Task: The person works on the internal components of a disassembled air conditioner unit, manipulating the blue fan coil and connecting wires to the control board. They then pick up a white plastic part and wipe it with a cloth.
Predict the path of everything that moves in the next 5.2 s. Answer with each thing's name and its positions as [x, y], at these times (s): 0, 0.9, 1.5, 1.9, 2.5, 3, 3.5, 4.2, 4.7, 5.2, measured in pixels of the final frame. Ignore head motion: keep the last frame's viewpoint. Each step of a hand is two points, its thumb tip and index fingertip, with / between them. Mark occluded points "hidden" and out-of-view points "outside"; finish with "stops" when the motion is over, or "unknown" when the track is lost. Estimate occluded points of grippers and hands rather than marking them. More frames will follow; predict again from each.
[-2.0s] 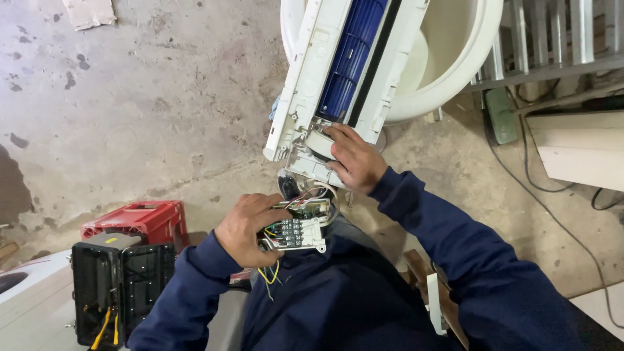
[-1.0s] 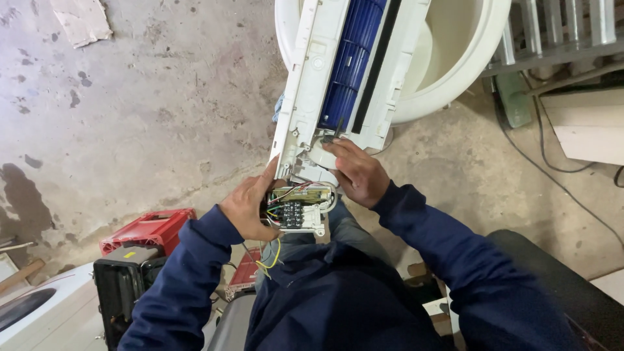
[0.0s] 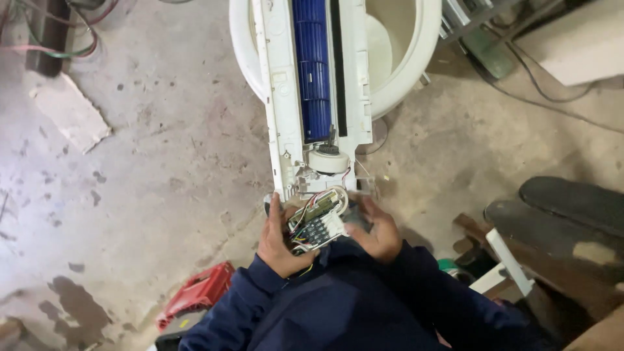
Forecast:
blue cylindrical blower fan: [312, 47] [312, 47] outside outside outside outside outside outside stops
round white fan motor: [329, 161] [329, 161] [329, 161] [263, 178] [269, 181] [272, 177] [282, 173] [288, 175] [290, 182] [290, 186]
white control box with wires: [318, 222] [283, 238] [254, 241] [278, 238] stops
left hand: [314, 249]/[271, 193] [191, 200]/[200, 168] [214, 105]/[258, 85] [210, 106]/[253, 94] [219, 96]/[268, 78] [229, 91]/[280, 75] [233, 91]/[277, 74] [239, 80]/[279, 71] stops
right hand: [348, 228]/[350, 199] [300, 232]/[304, 224] [310, 249]/[302, 235] [215, 184]/[279, 179] [235, 185]/[288, 176] [241, 185]/[294, 174] [252, 180]/[303, 171] [265, 178]/[306, 170] [260, 193]/[296, 163] [275, 195]/[288, 165]

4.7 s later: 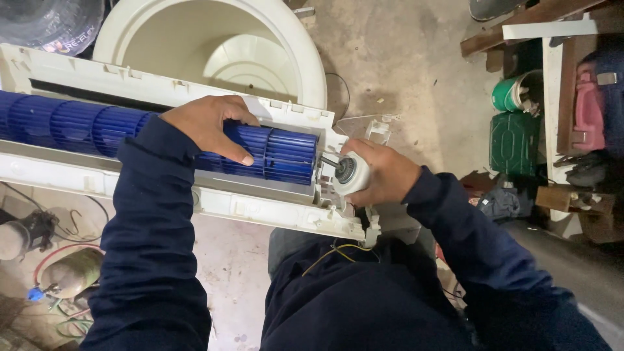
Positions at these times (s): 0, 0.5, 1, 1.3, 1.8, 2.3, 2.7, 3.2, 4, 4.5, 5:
blue cylindrical blower fan: [146, 135] [147, 132] [147, 133] [149, 130] [154, 130] [151, 130] [156, 128] [158, 129] [159, 133] [154, 137] [150, 142]
round white fan motor: [351, 173] [354, 177] [359, 174] [360, 170] [360, 170] [362, 170] [361, 159] [363, 162] [354, 156] [352, 161] [341, 160]
left hand: [247, 165]/[254, 129] [247, 165]/[255, 129] [246, 167]/[254, 132] [248, 166]/[256, 131] [255, 168]/[264, 127] [258, 173]/[266, 128] [260, 169]/[270, 128] [263, 171]/[271, 125] [323, 155]/[322, 150] [315, 157]/[316, 154] [316, 156]/[319, 152]
right hand: [350, 201]/[341, 155] [357, 190]/[335, 166] [361, 162]/[335, 156] [359, 148]/[329, 162] [356, 141]/[335, 156] [374, 171]/[347, 134] [369, 129]/[344, 156] [369, 126]/[342, 154] [365, 125]/[341, 158] [360, 133]/[333, 152] [332, 168]/[332, 125]

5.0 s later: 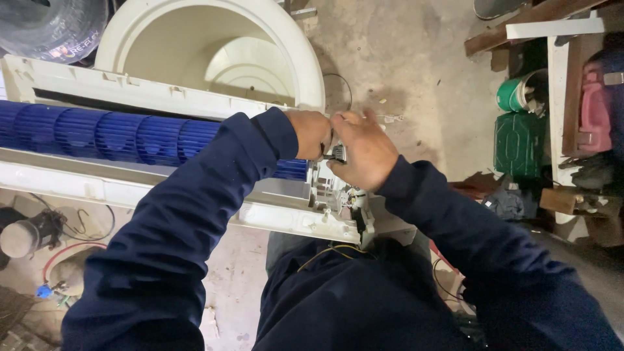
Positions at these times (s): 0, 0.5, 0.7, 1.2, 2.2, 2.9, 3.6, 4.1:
left hand: [317, 152]/[320, 149] [320, 157]/[322, 146] [319, 153]/[319, 145] [325, 149]/[321, 143] [275, 183]/[277, 128] [273, 179]/[274, 130] [271, 184]/[275, 135] [273, 184]/[279, 132]
right hand: [332, 165]/[332, 122] [338, 151]/[336, 117] [327, 174]/[327, 134] [330, 165]/[335, 142] [323, 160]/[320, 145] [325, 159]/[321, 146] [328, 163]/[336, 160] [332, 166]/[339, 165]

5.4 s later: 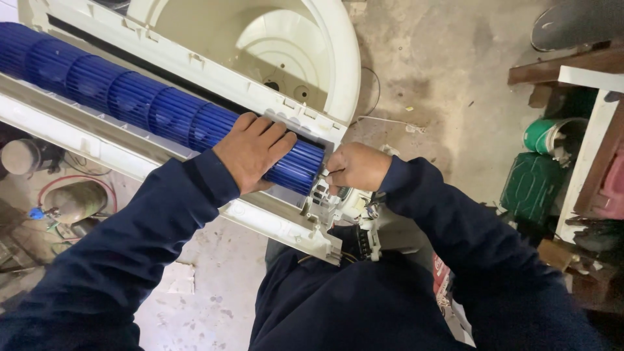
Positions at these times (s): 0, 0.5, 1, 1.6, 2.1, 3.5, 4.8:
white control box with wires: [372, 222] [372, 222] [372, 222] [372, 222] [372, 222] [372, 222] [379, 201]
left hand: [268, 185]/[294, 138] [269, 186]/[294, 138] [272, 186]/[295, 138] [273, 186]/[293, 135] [274, 186]/[295, 137] [276, 182]/[300, 133] [279, 178]/[305, 131]
right hand: [332, 181]/[334, 188] [328, 179]/[326, 184] [329, 176]/[326, 167] [347, 215]/[366, 161] [335, 221]/[355, 174] [337, 211]/[356, 164] [423, 185]/[402, 187]

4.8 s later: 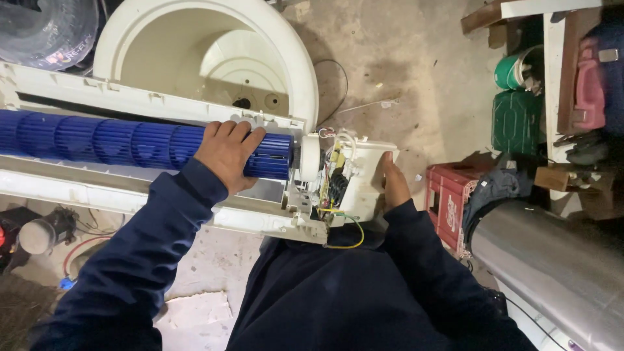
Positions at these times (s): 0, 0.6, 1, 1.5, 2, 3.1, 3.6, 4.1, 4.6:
blue cylindrical blower fan: [137, 144] [137, 140] [150, 149] [140, 143] stops
white control box with wires: [359, 182] [359, 185] [354, 196] [349, 201] [348, 208] [382, 272] [381, 246] [414, 261] [382, 203]
left hand: [253, 181]/[261, 133] [253, 181]/[261, 133] [255, 194]/[267, 145] [316, 202]/[334, 133] [341, 200]/[363, 162] [307, 215]/[328, 199] [334, 217]/[345, 174] [445, 181]/[408, 172] [375, 94]/[399, 120]
right hand: [390, 154]/[375, 164] [381, 146]/[356, 157] [387, 167]/[376, 165] [383, 163]/[380, 171] [338, 219]/[372, 205] [397, 238]/[424, 189] [389, 231]/[396, 201] [359, 242]/[365, 244] [359, 244]/[395, 219]

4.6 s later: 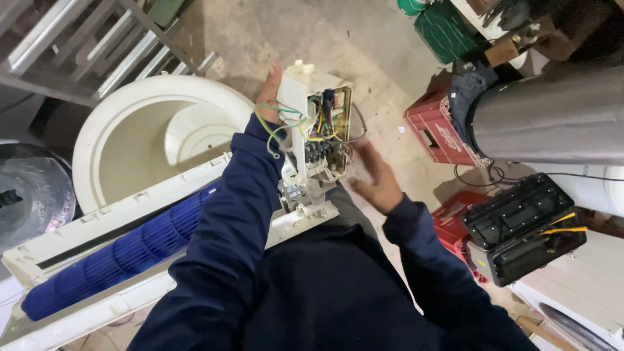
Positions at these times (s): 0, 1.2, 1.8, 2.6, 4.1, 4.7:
white control box with wires: [315, 119] [325, 127] [315, 116] [340, 139] [340, 162] [339, 162]
left hand: [272, 66]/[309, 72] [297, 65]/[335, 77] [276, 58]/[310, 54] [320, 95]/[335, 95] [325, 117]/[321, 125] [324, 122]/[321, 130]
right hand: [354, 181]/[364, 141] [336, 187]/[336, 157] [337, 193]/[343, 174] [332, 176]/[373, 140] [328, 183]/[359, 141] [329, 183]/[358, 142]

